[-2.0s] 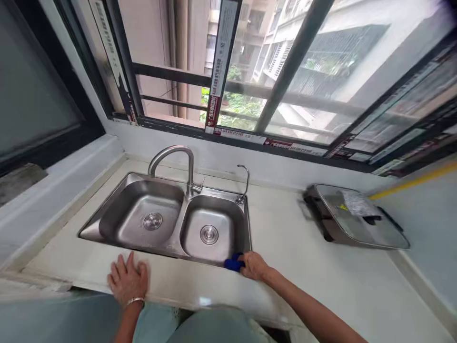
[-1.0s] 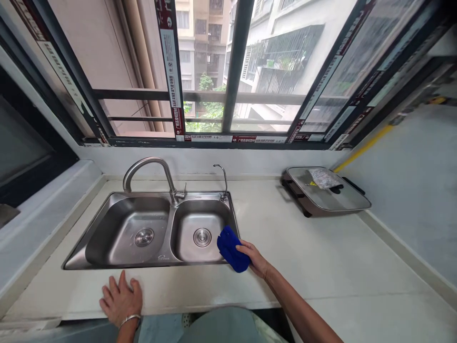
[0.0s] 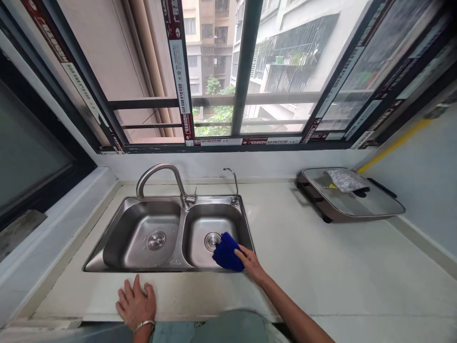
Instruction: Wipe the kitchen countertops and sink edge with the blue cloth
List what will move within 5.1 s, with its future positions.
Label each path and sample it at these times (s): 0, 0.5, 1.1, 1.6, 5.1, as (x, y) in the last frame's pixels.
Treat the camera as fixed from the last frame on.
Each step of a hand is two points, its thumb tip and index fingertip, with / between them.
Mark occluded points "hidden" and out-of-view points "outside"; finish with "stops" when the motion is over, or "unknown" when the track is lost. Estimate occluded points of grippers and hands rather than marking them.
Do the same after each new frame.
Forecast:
blue cloth: (228, 252) (247, 241) (279, 240) (272, 219) (256, 232)
right hand: (233, 253)/(229, 249) (258, 237)/(249, 237) (288, 228)/(286, 230) (267, 224)/(270, 215) (258, 244)/(250, 230)

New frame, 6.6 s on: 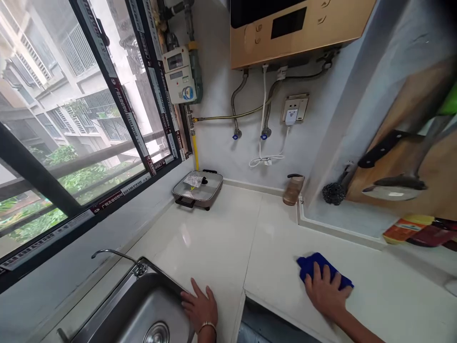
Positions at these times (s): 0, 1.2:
blue cloth: (321, 272) (204, 268)
left hand: (203, 288)/(190, 282) (194, 297)/(185, 291)
right hand: (308, 277)/(315, 264) (208, 286)/(196, 268)

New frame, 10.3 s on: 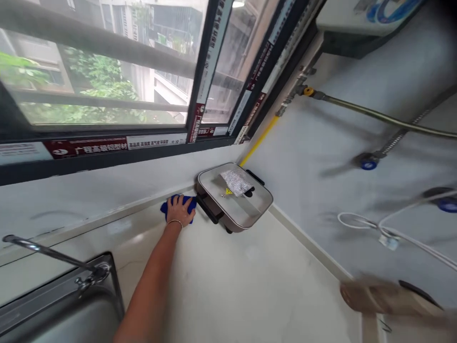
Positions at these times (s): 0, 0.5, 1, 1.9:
blue cloth: (179, 206) (200, 249) outside outside
left hand: (193, 210)/(191, 199) (217, 258)/(217, 238) outside outside

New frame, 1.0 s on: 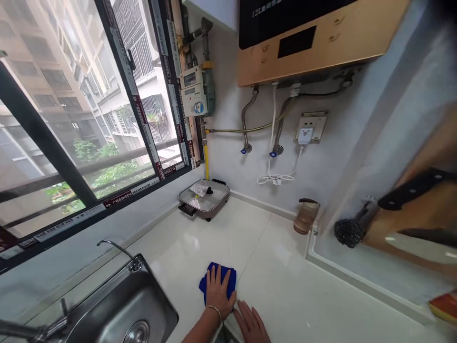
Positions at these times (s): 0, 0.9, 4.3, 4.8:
blue cloth: (218, 283) (241, 295) hidden hidden
left hand: (231, 294)/(228, 271) (260, 312)/(256, 284) unknown
right hand: (244, 340)/(232, 310) outside/(269, 329) unknown

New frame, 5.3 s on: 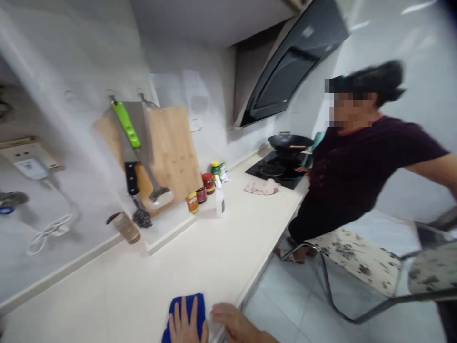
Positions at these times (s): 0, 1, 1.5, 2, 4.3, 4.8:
blue cloth: (184, 317) (192, 283) hidden hidden (250, 214) (214, 272)
left hand: (195, 322)/(193, 300) (203, 283)/(201, 267) unknown
right hand: (223, 328)/(212, 322) (246, 330)/(232, 324) (250, 336)/(238, 330) (270, 341)/(260, 342) (242, 215)/(243, 208) (202, 291)/(199, 269)

